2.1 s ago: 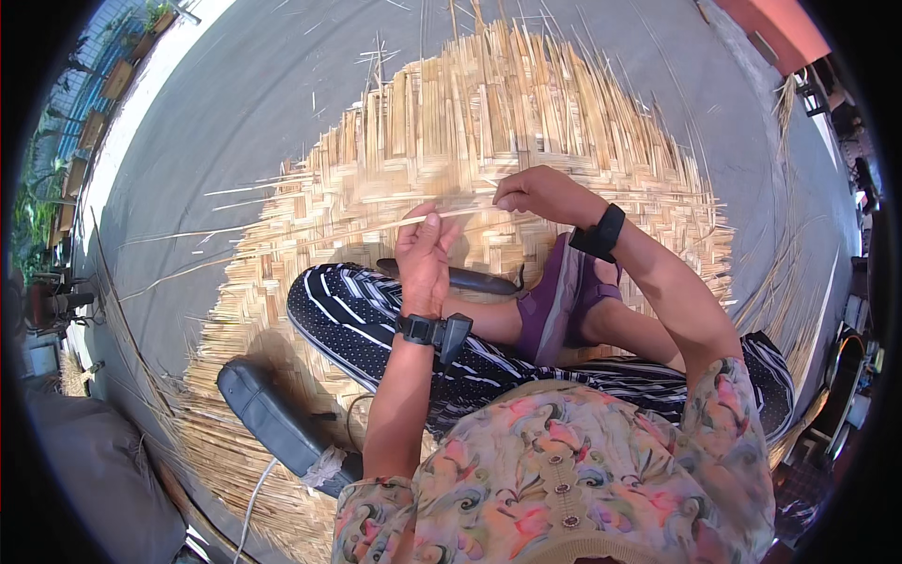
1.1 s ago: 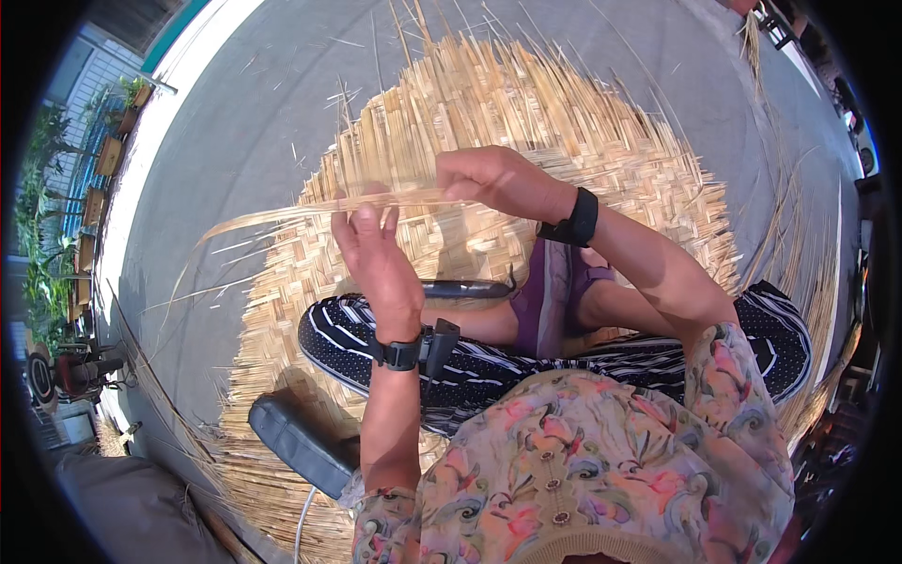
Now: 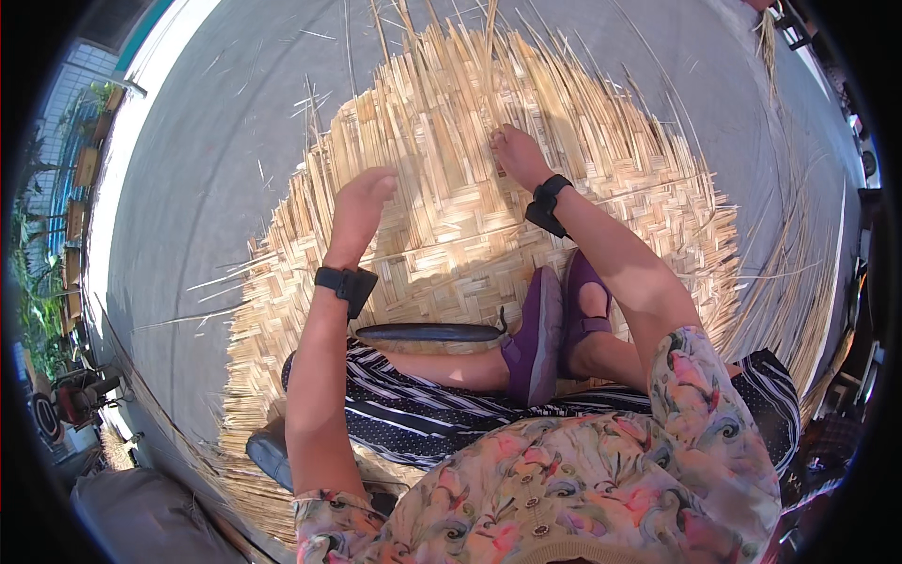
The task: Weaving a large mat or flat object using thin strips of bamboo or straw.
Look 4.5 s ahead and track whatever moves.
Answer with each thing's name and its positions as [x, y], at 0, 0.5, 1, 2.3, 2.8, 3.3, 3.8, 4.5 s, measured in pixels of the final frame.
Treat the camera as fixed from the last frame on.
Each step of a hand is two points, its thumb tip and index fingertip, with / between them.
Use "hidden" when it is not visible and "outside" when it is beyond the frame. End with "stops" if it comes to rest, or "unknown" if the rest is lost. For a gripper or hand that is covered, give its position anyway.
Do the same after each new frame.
long flat reed strip: hidden hidden hidden [491, 131] [456, 145] [439, 156] [423, 193] [382, 203]
left hand: [388, 178]/[395, 172] [419, 137]/[421, 159] [418, 129]/[441, 146] [433, 99]/[455, 101] [404, 141]/[409, 136] [391, 154]/[395, 156] [359, 205]/[355, 201] [345, 211]/[340, 199]
right hand: [496, 134]/[498, 142] [495, 130]/[491, 137] [499, 143]/[505, 136] [490, 134]/[483, 138] [472, 161]/[471, 158] [490, 153]/[482, 149] [526, 174]/[528, 170] [402, 205]/[395, 190]

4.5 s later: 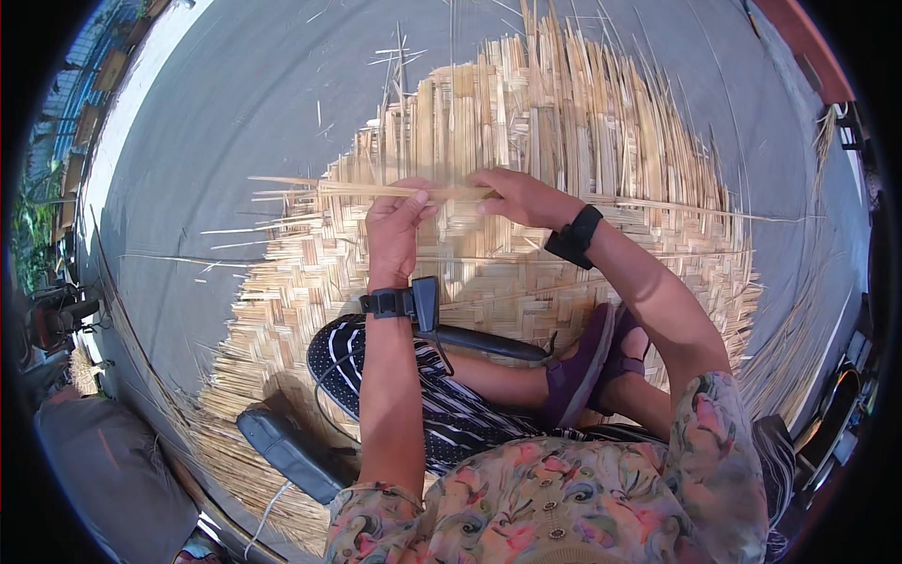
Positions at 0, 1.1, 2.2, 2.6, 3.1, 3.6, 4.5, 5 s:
long flat reed strip: [465, 193] [525, 194] [449, 195] [447, 204] [446, 198] [453, 187] [390, 208] [385, 201]
left hand: [422, 190]/[417, 175] [468, 168]/[464, 151] [375, 201]/[383, 194] [390, 173]/[388, 165] [405, 183]/[396, 174] [414, 186]/[418, 164] [332, 186]/[335, 170] [363, 191]/[360, 184]
right hand: [488, 202]/[481, 183] [497, 189]/[501, 190] [436, 204]/[437, 202] [436, 208]/[434, 202] [433, 204]/[438, 198] [435, 189]/[448, 188] [371, 216]/[374, 210] [369, 209]/[372, 206]

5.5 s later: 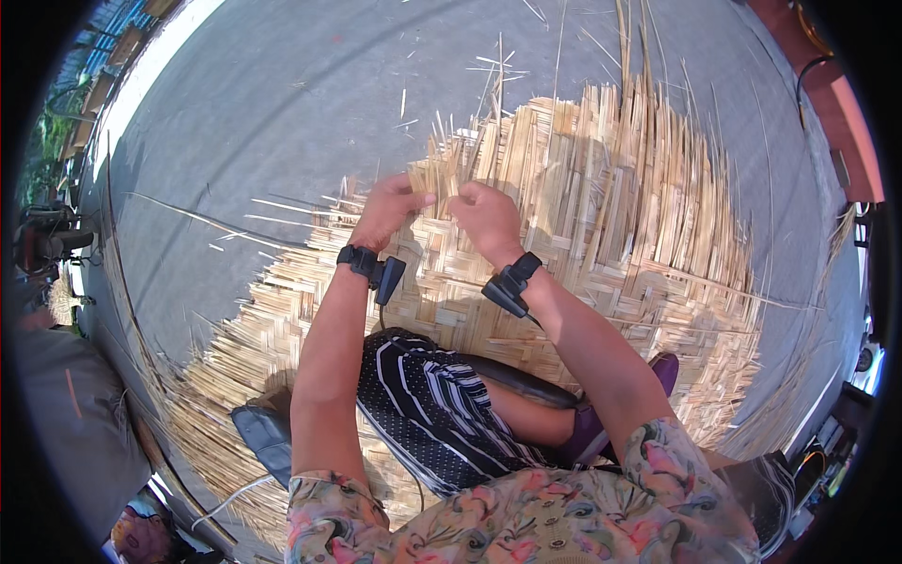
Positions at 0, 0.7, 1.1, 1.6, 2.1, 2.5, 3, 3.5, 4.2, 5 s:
long flat reed strip: [472, 211] [472, 210] [461, 212] [478, 226] [595, 263] stops
left hand: [435, 197]/[435, 186] [437, 192]/[441, 173] [432, 198]/[436, 174] [397, 195]/[400, 185] [324, 223]/[314, 209] [497, 262]/[470, 201] [496, 261]/[476, 191] [489, 262]/[468, 186] [496, 264]/[496, 224] [515, 261]/[486, 213]
right hand: [455, 199]/[460, 202] [460, 200]/[467, 207] [445, 218]/[448, 207] [458, 232]/[463, 183] [544, 300]/[532, 272] [666, 262]/[670, 256] [653, 261]/[657, 268] [647, 257]/[650, 263] [639, 259]/[645, 265] [666, 270]/[673, 269]

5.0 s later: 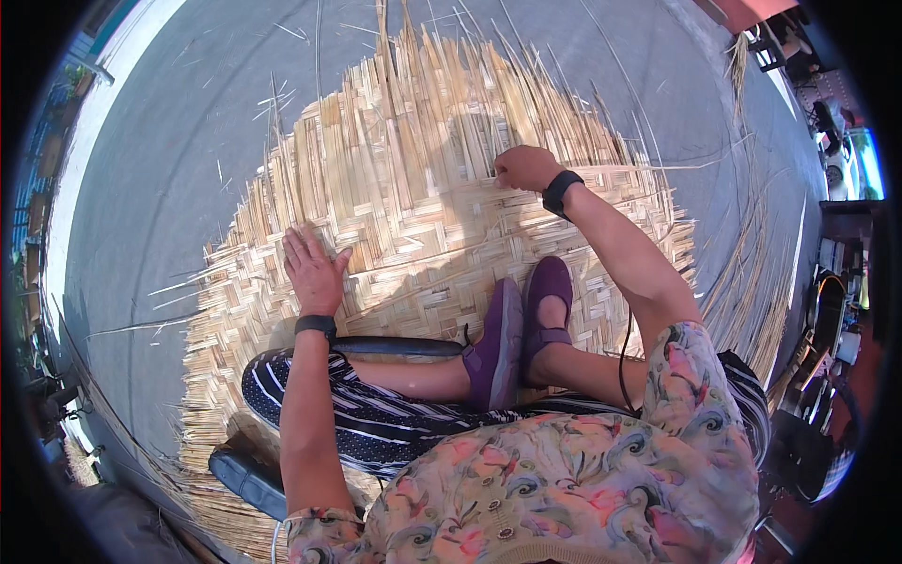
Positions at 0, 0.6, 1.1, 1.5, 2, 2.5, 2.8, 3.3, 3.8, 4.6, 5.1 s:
dark metal knife with hooked end: [399, 345] [399, 345] [399, 345] [399, 345] [399, 345] [399, 345] [393, 338] [394, 316] [650, 305] [759, 269] [736, 303]
long flat reed strip: [430, 202] [430, 202] [430, 202] [430, 202] [430, 202] [430, 202] [430, 202] [430, 202] [430, 202] [430, 202] [507, 170]
left hand: [346, 247]/[301, 221] [352, 250]/[308, 226] [354, 249]/[313, 221] [355, 250]/[316, 221] [353, 249]/[315, 219] [348, 249]/[320, 219] [267, 246]/[253, 234] unknown
right hand: [500, 181]/[510, 176] [463, 196]/[478, 177] [465, 191]/[479, 171] [442, 220]/[454, 196] [389, 218]/[399, 202] [394, 284]/[392, 269] [423, 331]/[401, 319] [398, 313]/[389, 308] [670, 255]/[663, 247] [745, 296]/[743, 285] [724, 330]/[725, 327]

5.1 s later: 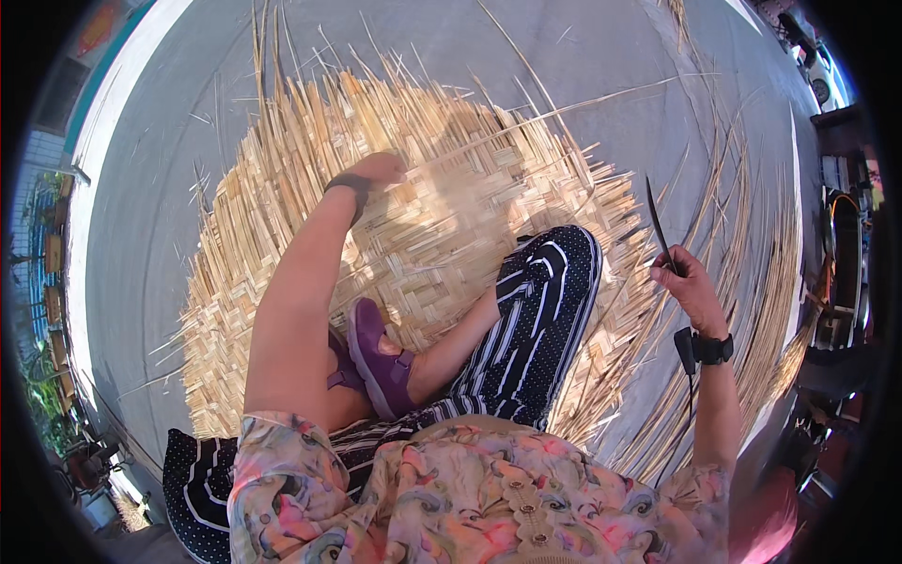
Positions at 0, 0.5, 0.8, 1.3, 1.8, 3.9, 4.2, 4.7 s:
dark metal knife with hooked end: [662, 237] [589, 214] [553, 166] [553, 151] [554, 186] hidden hidden hidden
long flat reed strip: [416, 169] [576, 97] [570, 111] [548, 130] hidden hidden hidden hidden
short pale reed strip: hidden hidden hidden hidden [426, 167] [351, 159] [355, 167] [303, 163]
left hand: [404, 177]/[398, 177] [611, 107]/[596, 114] [580, 111]/[576, 125] [554, 129]/[554, 143] [425, 176]/[413, 167] [368, 165]/[382, 172] [366, 175]/[379, 180] [333, 171]/[346, 169]
right hand: [654, 272]/[660, 269] [600, 249]/[605, 240] [572, 202]/[563, 169] [564, 173]/[553, 164] [588, 214]/[574, 190] [406, 154]/[403, 142] [388, 171]/[381, 157] [390, 172]/[401, 163]

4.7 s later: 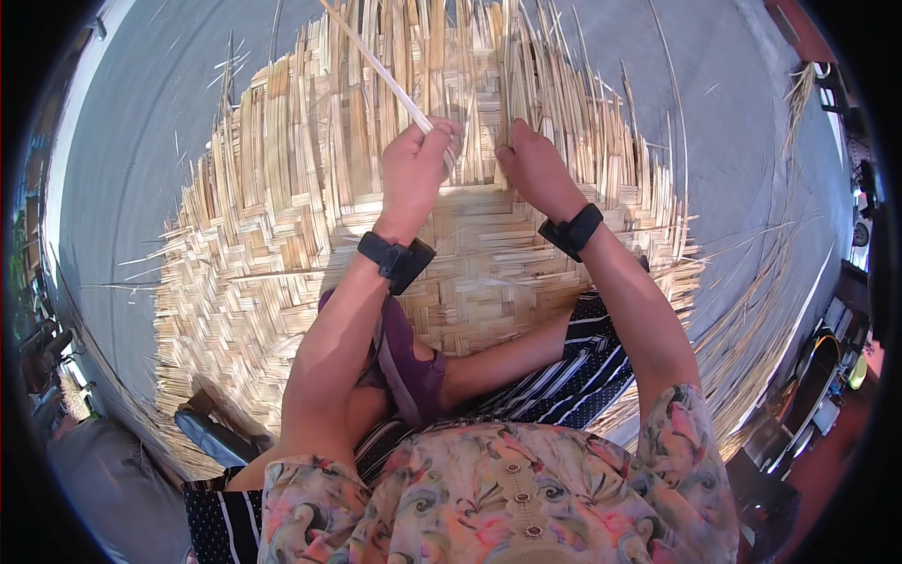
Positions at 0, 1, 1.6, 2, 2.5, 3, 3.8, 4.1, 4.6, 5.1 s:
short pale reed strip: [402, 96] [401, 139] [475, 107] [453, 132] [520, 178] [610, 162] [601, 166] [588, 182] stops
left hand: [442, 126]/[459, 129] [418, 170]/[410, 153] [510, 141]/[517, 160] [491, 151]/[502, 163] [505, 167]/[510, 154] [590, 173]/[579, 161] [585, 147]/[581, 157] [524, 205]/[521, 166] [518, 233]/[526, 186] [516, 234]/[527, 187]
right hand: [502, 151]/[519, 145] [532, 164]/[538, 162] [582, 139]/[575, 135] [540, 144]/[545, 137] [573, 155]/[579, 154] [646, 159]/[634, 151] [604, 177]/[608, 162] [625, 181]/[626, 172] [624, 176]/[622, 167] [616, 182]/[614, 179]

